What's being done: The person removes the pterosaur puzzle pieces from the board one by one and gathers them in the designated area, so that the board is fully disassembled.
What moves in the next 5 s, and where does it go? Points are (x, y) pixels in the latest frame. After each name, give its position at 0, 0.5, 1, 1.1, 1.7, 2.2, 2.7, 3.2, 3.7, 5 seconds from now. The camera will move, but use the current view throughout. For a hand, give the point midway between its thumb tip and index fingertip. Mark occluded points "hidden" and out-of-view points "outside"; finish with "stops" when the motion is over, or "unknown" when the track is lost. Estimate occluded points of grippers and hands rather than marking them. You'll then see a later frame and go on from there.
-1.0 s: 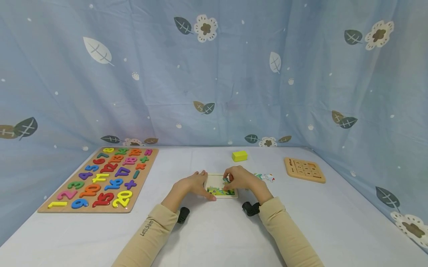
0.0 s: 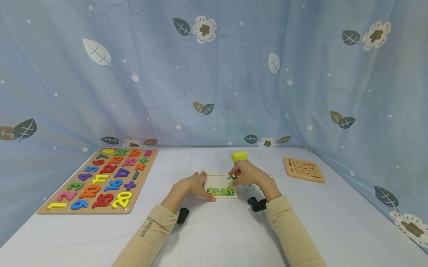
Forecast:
white and green puzzle piece: (232, 177) (245, 176) (258, 175) (262, 175) (272, 178) (272, 184) (272, 186) stops
right hand: (228, 183) (241, 179) (257, 177) (259, 177) (271, 183) (273, 189) (271, 190) (267, 182) (242, 182) (206, 197)

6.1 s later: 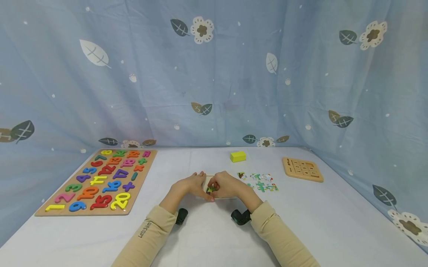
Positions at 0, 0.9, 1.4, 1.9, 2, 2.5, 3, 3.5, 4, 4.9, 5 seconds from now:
green corner puzzle piece with dark patch: (211, 189) (219, 181) (235, 186) (244, 193) (245, 195) (249, 198) stops
right hand: (207, 195) (217, 185) (234, 191) (245, 197) (246, 198) (247, 200) (230, 188) (216, 196) stops

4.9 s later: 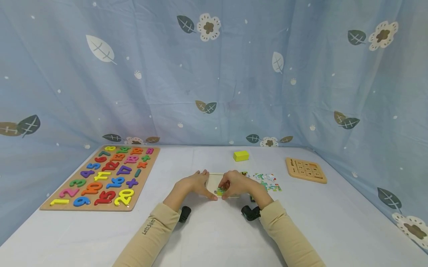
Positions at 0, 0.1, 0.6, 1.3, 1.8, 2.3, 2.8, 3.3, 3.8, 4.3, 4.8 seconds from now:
lime green edge puzzle piece: (221, 191) (221, 191) (227, 189) (256, 189) (265, 195) (266, 196) stops
right hand: (219, 196) (219, 197) (226, 192) (256, 191) (265, 198) (266, 199) (258, 192) (234, 189) (226, 190) stops

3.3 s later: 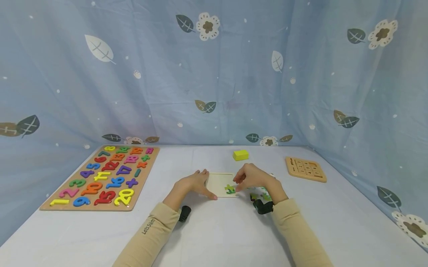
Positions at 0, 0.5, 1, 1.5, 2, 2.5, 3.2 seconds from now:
green leafy corner puzzle piece: (230, 189) (229, 188) (229, 188) (229, 188) (230, 187) (238, 185) (270, 186)
right hand: (234, 189) (226, 190) (225, 193) (225, 192) (225, 192) (235, 189) (265, 188)

